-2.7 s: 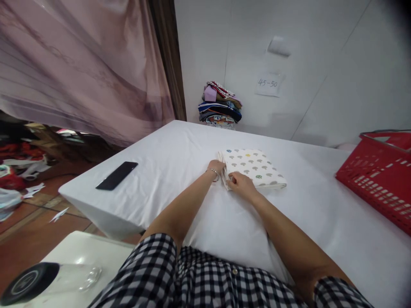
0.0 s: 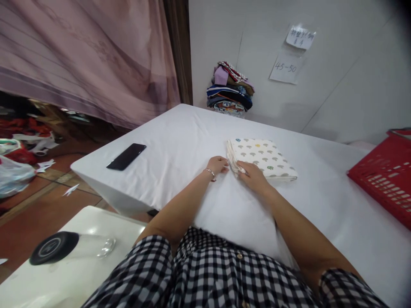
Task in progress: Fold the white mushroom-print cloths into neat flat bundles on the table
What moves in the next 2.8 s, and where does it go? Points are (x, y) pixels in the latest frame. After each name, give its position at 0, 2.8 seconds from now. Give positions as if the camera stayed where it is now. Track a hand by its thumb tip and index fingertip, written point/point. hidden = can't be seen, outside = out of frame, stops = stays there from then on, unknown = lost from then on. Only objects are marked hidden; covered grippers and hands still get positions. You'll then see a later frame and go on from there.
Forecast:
right hand: (240, 172)/(235, 164) (245, 180)/(235, 164)

